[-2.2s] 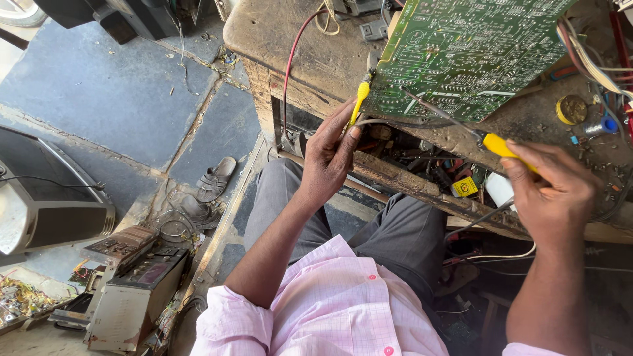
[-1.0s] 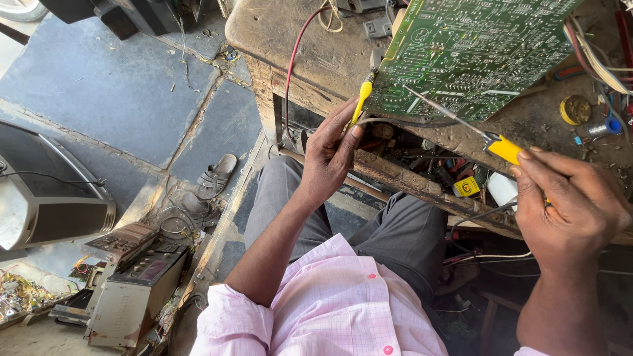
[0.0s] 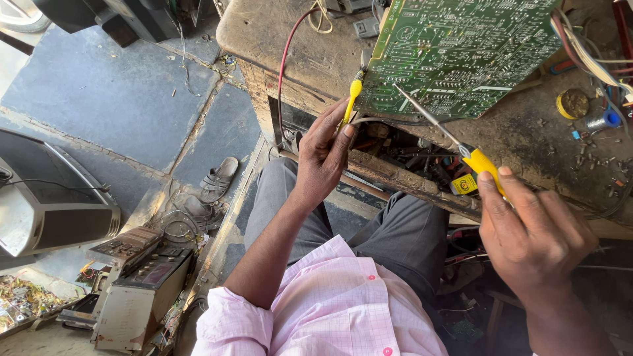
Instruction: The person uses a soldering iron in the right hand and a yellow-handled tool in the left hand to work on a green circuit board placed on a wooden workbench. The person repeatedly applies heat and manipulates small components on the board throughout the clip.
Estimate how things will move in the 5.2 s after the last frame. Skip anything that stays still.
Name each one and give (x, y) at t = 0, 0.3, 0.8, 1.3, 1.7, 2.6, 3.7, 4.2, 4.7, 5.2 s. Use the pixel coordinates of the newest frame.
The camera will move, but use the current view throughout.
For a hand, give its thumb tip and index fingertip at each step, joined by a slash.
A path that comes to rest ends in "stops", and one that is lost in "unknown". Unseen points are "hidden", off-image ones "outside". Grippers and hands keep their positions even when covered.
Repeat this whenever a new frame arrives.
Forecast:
yellow-handled soldering iron: (476, 160) (472, 163) (466, 166) (466, 168) (467, 166) (460, 168) (461, 181) (436, 176) (435, 175) (429, 177)
yellow toothbrush: (352, 100) (353, 100) (353, 99) (353, 101) (360, 104) (376, 96) (363, 138) (336, 101) (346, 107) (346, 104)
left hand: (353, 129)/(353, 100) (353, 129)/(353, 100) (354, 129)/(354, 100) (353, 128)/(352, 98) (353, 132)/(351, 98) (351, 136)/(372, 94) (353, 161)/(366, 126) (348, 130)/(343, 106) (359, 131)/(351, 107) (356, 129)/(352, 102)
right hand: (494, 188)/(485, 177) (483, 186)/(478, 175) (477, 200)/(474, 186) (477, 200)/(472, 185) (483, 202)/(473, 183) (473, 198)/(465, 182) (469, 199)/(483, 192) (439, 191)/(453, 182) (438, 190)/(453, 181) (429, 191)/(444, 184)

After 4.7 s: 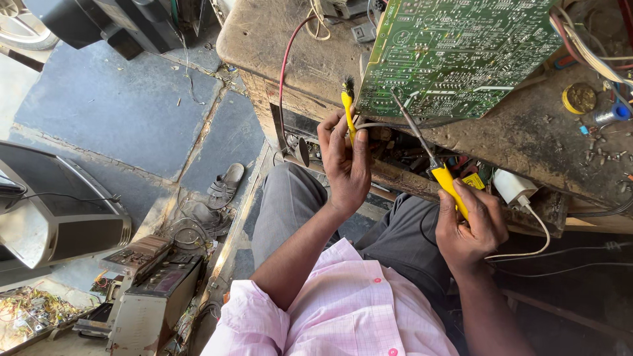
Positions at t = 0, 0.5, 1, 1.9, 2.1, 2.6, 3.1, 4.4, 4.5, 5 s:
yellow-handled soldering iron: (441, 175) (434, 178) (424, 179) (420, 181) (420, 180) (418, 181) (420, 181) (408, 179) stops
yellow toothbrush: (348, 111) (348, 107) (350, 107) (349, 108) (349, 108) (349, 108) (348, 107) (343, 97) stops
left hand: (362, 134)/(353, 111) (359, 132)/(353, 105) (360, 132)/(356, 108) (359, 133)/(356, 108) (359, 133)/(356, 108) (359, 133)/(355, 108) (358, 132)/(355, 107) (356, 119)/(352, 103) stops
right hand: (445, 190)/(459, 181) (435, 192)/(450, 184) (424, 191)/(438, 183) (420, 193)/(434, 188) (420, 194)/(434, 187) (418, 196)/(432, 188) (420, 194)/(434, 188) (405, 192)/(417, 186) stops

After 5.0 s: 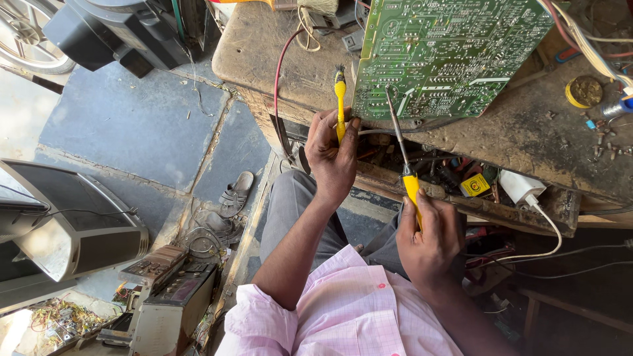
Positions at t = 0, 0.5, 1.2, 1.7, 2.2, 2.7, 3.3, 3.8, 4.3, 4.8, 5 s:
yellow-handled soldering iron: (410, 183) (408, 182) (405, 182) (402, 181) (416, 189) (430, 195) (443, 174) (450, 167) (447, 163) (458, 158) (461, 153)
yellow toothbrush: (340, 103) (340, 104) (339, 108) (364, 110) (362, 114) (358, 153) (323, 104) (340, 83) stops
left hand: (356, 123)/(350, 109) (355, 124)/(350, 109) (352, 128)/(341, 109) (352, 140)/(362, 110) (341, 145)/(358, 111) (347, 158)/(372, 132) (341, 131)/(329, 103) (360, 112)/(345, 80) (362, 110)/(347, 79) stops
right hand: (409, 199)/(419, 190) (406, 197)/(417, 189) (401, 194)/(412, 186) (398, 194)/(410, 187) (410, 202)/(423, 199) (425, 208)/(443, 203) (444, 188)/(455, 170) (452, 181)/(462, 165) (449, 178)/(459, 162) (466, 172)/(472, 155) (474, 168)/(475, 149)

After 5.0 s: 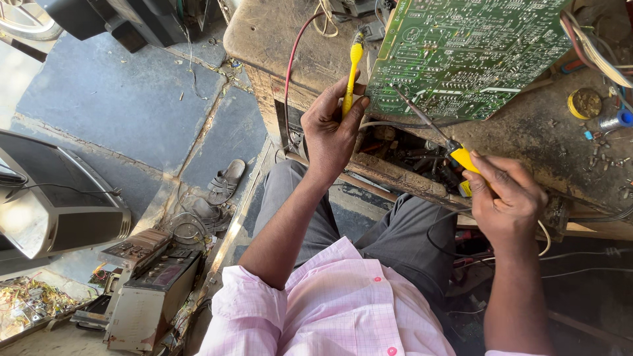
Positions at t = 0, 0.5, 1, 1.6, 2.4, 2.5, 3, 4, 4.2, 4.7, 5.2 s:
yellow-handled soldering iron: (460, 155) (462, 151) (463, 149) (481, 141) (480, 141) (483, 140) (482, 149) (480, 149) (477, 151) (471, 153) (470, 156)
yellow toothbrush: (352, 72) (350, 73) (349, 73) (367, 68) (357, 68) stops
left hand: (367, 101)/(358, 73) (365, 102)/(356, 75) (363, 100)/(354, 75) (378, 93)/(369, 69) (367, 94)/(358, 70) (368, 95)/(359, 72) stops
right hand: (470, 171)/(474, 152) (474, 166)/(476, 148) (472, 161)/(474, 144) (494, 161)/(495, 146) (496, 160)/(497, 134) (500, 159)/(500, 136) (497, 171)/(498, 145) (494, 168)/(498, 144) (484, 166)/(490, 146) (476, 168)/(485, 150) (475, 171)/(482, 152)

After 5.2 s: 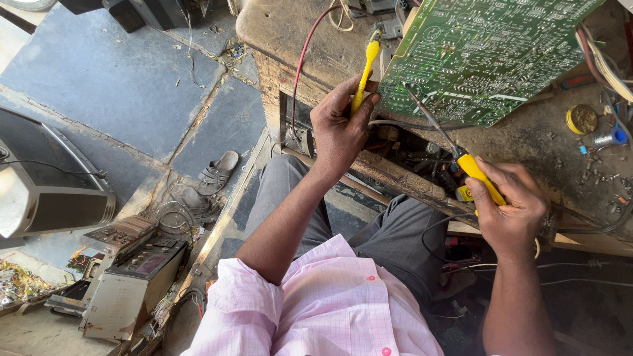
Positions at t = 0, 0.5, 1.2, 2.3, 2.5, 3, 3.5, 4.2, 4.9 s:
yellow-handled soldering iron: (467, 163) (465, 163) (465, 164) (462, 164) (462, 163) (465, 161) (467, 157) (473, 150) (485, 143)
right hand: (470, 178)/(479, 160) (469, 178)/(478, 164) (470, 179)/(479, 163) (467, 181)/(475, 161) (466, 179)/(474, 159) (471, 178)/(476, 157) (473, 177)/(475, 152) (480, 166)/(484, 143) (491, 159)/(496, 139)

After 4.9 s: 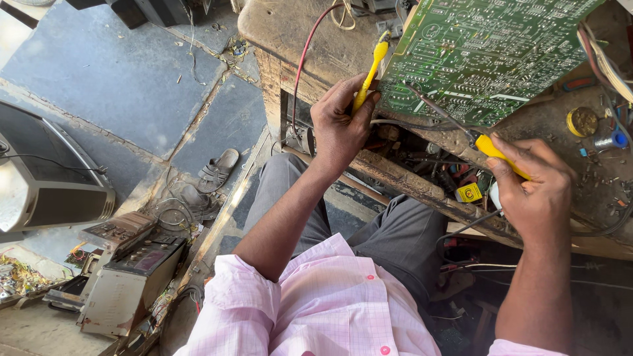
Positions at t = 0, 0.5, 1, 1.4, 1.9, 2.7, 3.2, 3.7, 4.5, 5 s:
yellow-handled soldering iron: (486, 144) (487, 148) (487, 150) (489, 145) (487, 147) (506, 135) (512, 129) (511, 130) (501, 137) (496, 142)
yellow toothbrush: (373, 69) (372, 70) (373, 68) (373, 68) (373, 69) (374, 70) (375, 71) (378, 71) (371, 85) (377, 94)
left hand: (378, 94)/(373, 74) (377, 95)/(374, 74) (378, 94)/(373, 73) (377, 94)/(374, 73) (378, 93)/(374, 73) (378, 94)/(375, 73) (379, 95)/(375, 75) (381, 96)/(377, 74) (373, 105)/(368, 74) (372, 120)/(375, 84)
right hand: (491, 160)/(496, 140) (495, 165)/(500, 146) (494, 167)/(500, 146) (497, 161)/(503, 140) (493, 162)/(498, 142) (518, 152)/(524, 125) (529, 149)/(533, 125) (522, 144)/(527, 116) (513, 151)/(516, 124) (508, 152)/(511, 134)

